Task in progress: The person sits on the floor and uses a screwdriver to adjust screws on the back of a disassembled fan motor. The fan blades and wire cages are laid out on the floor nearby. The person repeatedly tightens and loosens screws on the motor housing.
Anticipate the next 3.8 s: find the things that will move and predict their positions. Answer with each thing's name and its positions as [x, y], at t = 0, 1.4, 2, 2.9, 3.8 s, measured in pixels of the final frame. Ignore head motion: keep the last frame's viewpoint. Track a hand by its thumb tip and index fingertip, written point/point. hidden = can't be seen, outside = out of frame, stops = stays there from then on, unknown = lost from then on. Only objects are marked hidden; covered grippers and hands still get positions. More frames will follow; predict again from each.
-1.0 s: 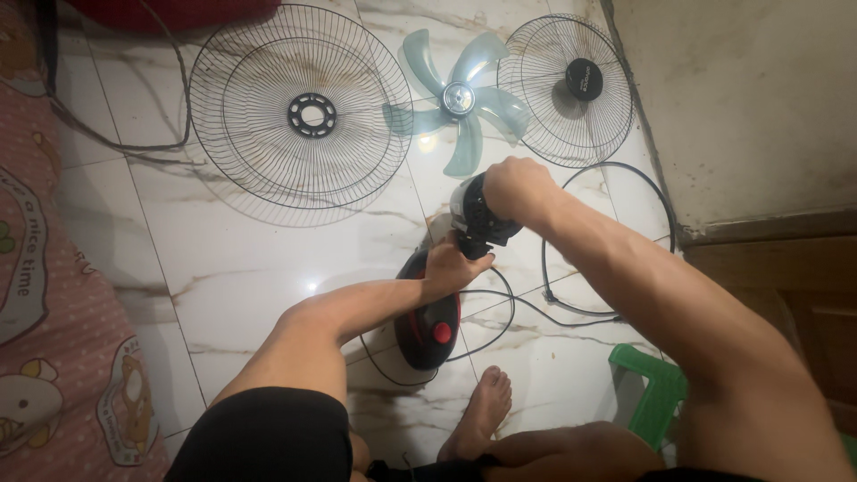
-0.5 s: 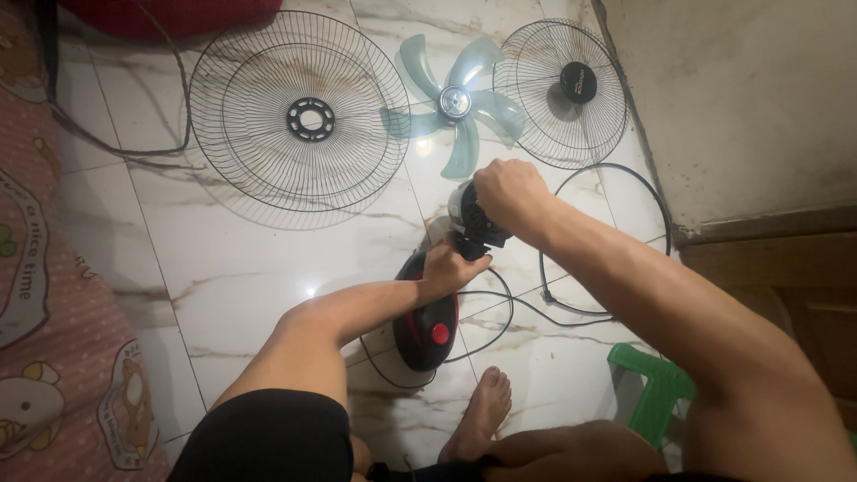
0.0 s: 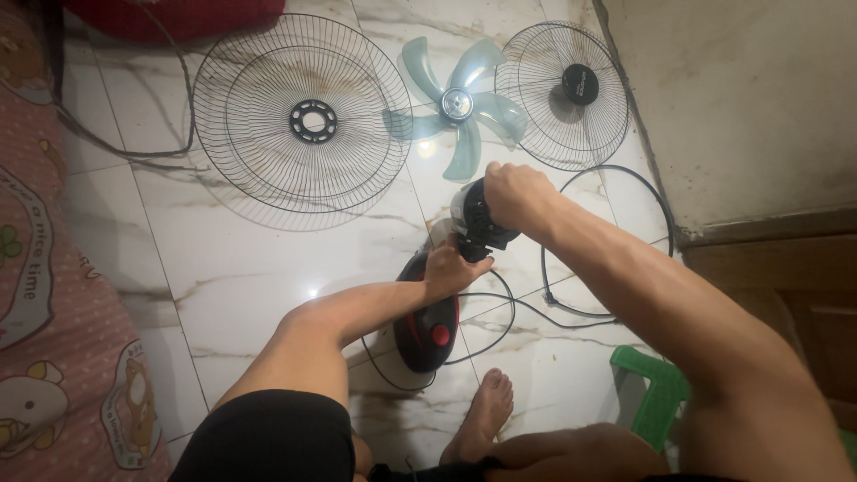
left hand: [490, 260]/[460, 239] [488, 260]/[461, 242] [490, 261]/[464, 242] [489, 259]/[475, 248] [490, 262]/[461, 240]
right hand: [499, 195]/[502, 183] [498, 208]/[502, 188] [498, 201]/[496, 197] [505, 202]/[518, 208] [505, 202]/[502, 196]

